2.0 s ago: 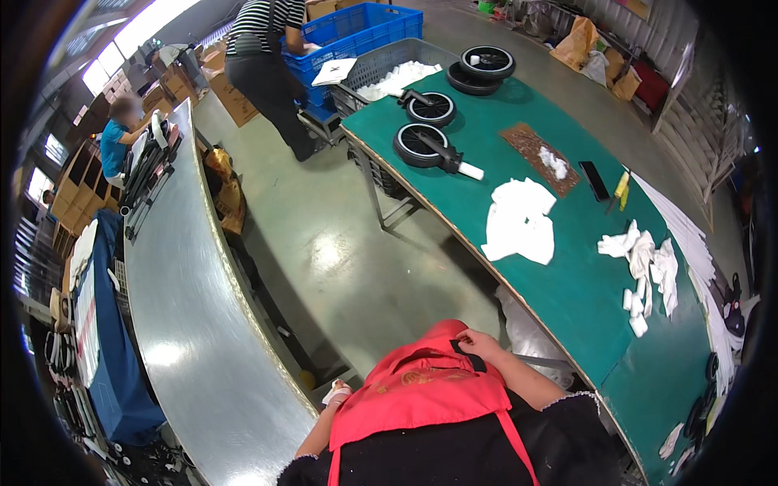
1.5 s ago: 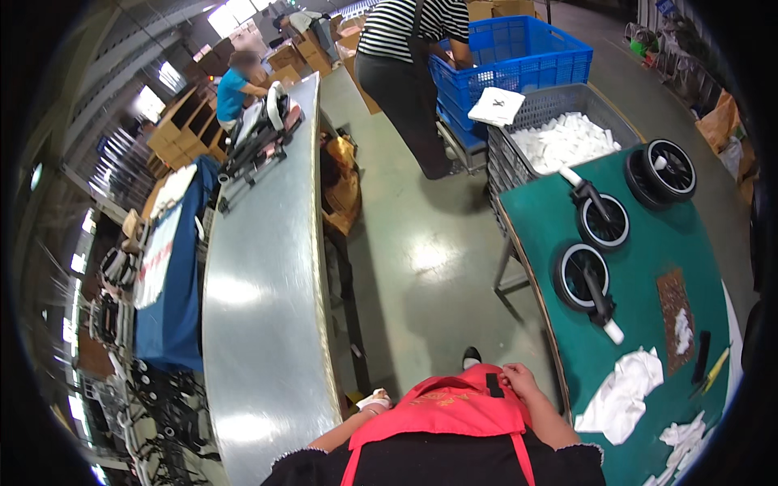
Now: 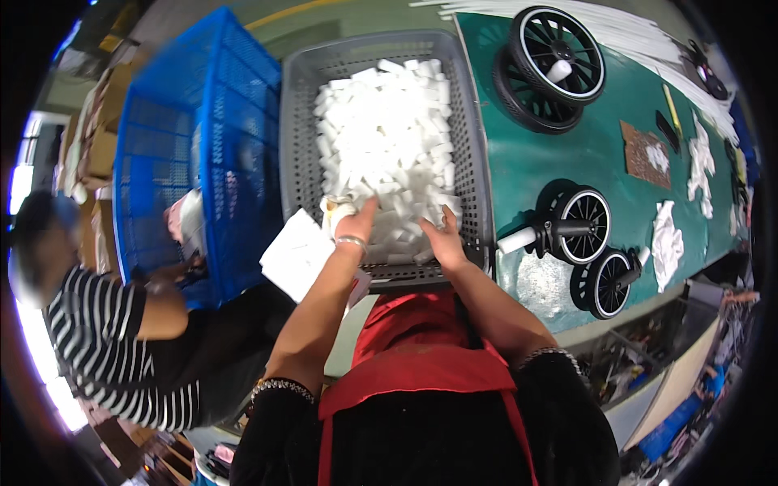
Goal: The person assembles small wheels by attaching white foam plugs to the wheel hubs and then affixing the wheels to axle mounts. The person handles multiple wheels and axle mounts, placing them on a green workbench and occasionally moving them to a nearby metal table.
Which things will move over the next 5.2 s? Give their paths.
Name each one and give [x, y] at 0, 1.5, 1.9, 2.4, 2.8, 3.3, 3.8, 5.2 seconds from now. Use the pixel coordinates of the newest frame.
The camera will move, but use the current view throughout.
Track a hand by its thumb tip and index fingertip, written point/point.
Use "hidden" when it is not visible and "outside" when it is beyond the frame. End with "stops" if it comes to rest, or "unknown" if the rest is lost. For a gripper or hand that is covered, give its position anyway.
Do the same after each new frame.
bunch of white foam plugs: hidden hidden hidden hidden [391, 166] [406, 166] [401, 153] [391, 156]
left hand: [374, 200]/[350, 197] [363, 153]/[354, 149] [373, 159]/[372, 162] [366, 158]/[364, 166] [373, 111]/[350, 93] [386, 134]/[377, 141] [384, 112]/[361, 112] [378, 135]/[371, 128]
right hand: [421, 220]/[444, 208] [424, 165]/[420, 172] [413, 155]/[401, 160] [414, 163]/[401, 171] [452, 156]/[432, 159] [438, 134]/[421, 137] [440, 130]/[423, 132] [410, 132]/[398, 136]

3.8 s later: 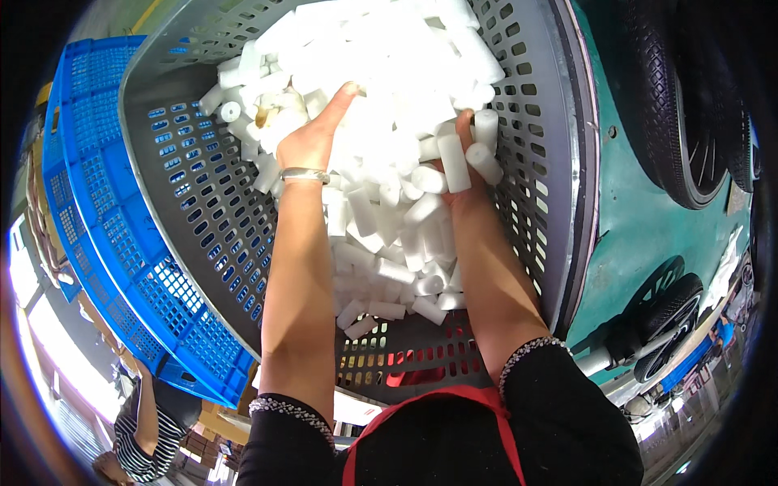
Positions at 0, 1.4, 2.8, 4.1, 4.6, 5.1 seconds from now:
bunch of white foam plugs: [391, 148] [373, 223] [723, 361] [751, 213] hidden hidden
left hand: [341, 91]/[304, 89] [333, 217]/[317, 179] unknown
right hand: [456, 98]/[424, 99] [409, 194]/[379, 173] unknown

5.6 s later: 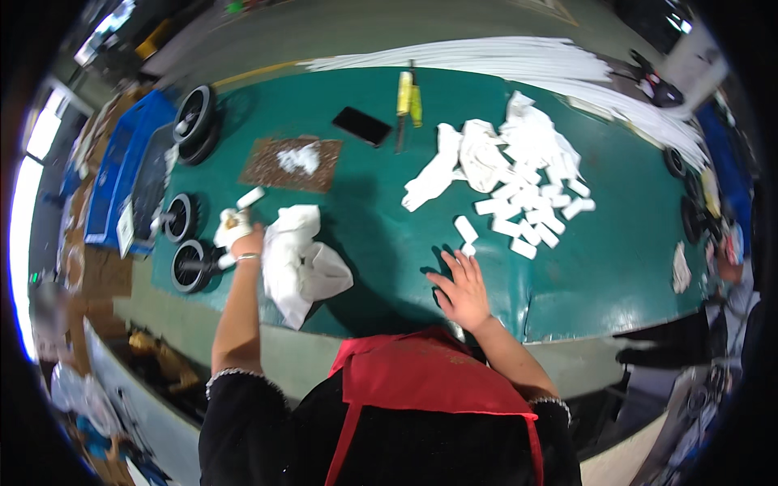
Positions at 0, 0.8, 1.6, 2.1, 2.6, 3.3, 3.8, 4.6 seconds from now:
single white foam plug: [250, 197] [323, 197] [465, 272] hidden hidden [529, 272] [526, 231] [586, 246]
left hand: [253, 228]/[242, 213] [323, 206]/[315, 188] [451, 286]/[466, 261] [416, 244]/[390, 241] [443, 240]/[418, 244] [522, 290]/[492, 292] [520, 228]/[492, 234] unknown
right hand: [443, 291]/[434, 275] [443, 346]/[457, 317] [496, 415]/[503, 408] [520, 420]/[522, 414] [570, 405]/[569, 402] [627, 366]/[626, 365] [620, 355]/[618, 350] [616, 365]/[615, 361]

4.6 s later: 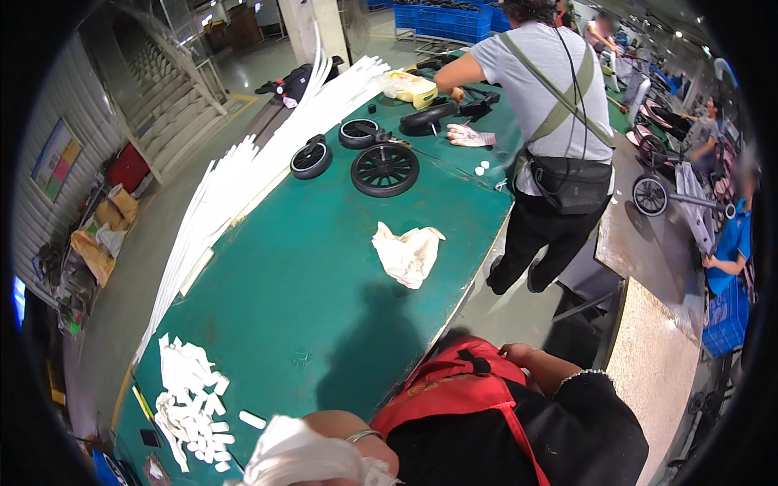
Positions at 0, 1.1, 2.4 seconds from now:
left hand: outside [468, 236]/[465, 214] [375, 231]/[357, 224]
right hand: [496, 366]/[498, 355] [502, 308]/[501, 306] [481, 103]/[485, 95]

